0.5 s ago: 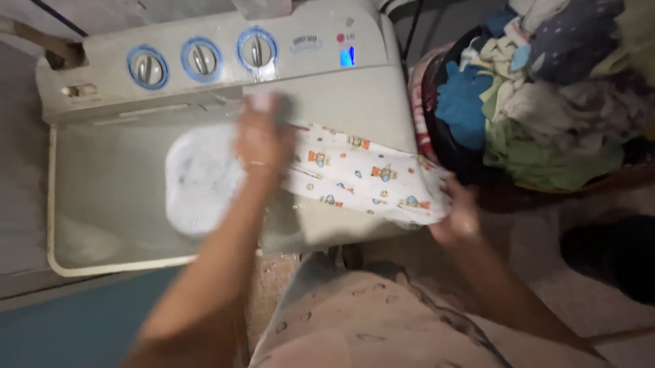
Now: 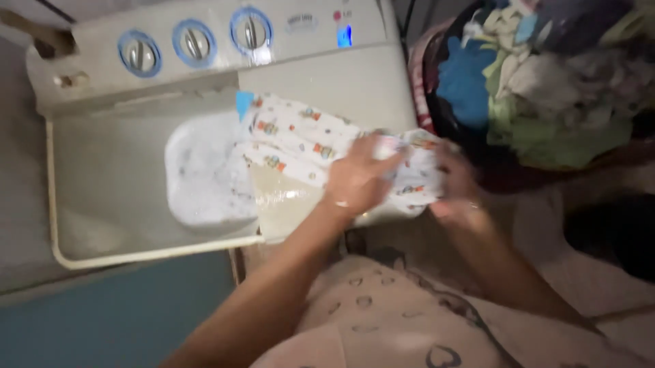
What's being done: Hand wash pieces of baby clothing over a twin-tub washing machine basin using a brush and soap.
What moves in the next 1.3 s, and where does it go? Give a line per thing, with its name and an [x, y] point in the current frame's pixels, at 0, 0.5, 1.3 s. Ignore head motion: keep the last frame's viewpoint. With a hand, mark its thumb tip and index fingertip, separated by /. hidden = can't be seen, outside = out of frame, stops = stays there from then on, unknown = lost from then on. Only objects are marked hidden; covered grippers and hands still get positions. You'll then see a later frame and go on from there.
white patterned baby garment: [333, 153] [349, 97] [343, 121]
small pale scrub brush: [387, 153] [228, 90] [259, 124]
left hand: [369, 165]/[367, 146] [250, 112]/[252, 91] [272, 143]/[264, 117]
right hand: [449, 148]/[435, 143] [444, 20]/[398, 23] [421, 150]/[416, 150]

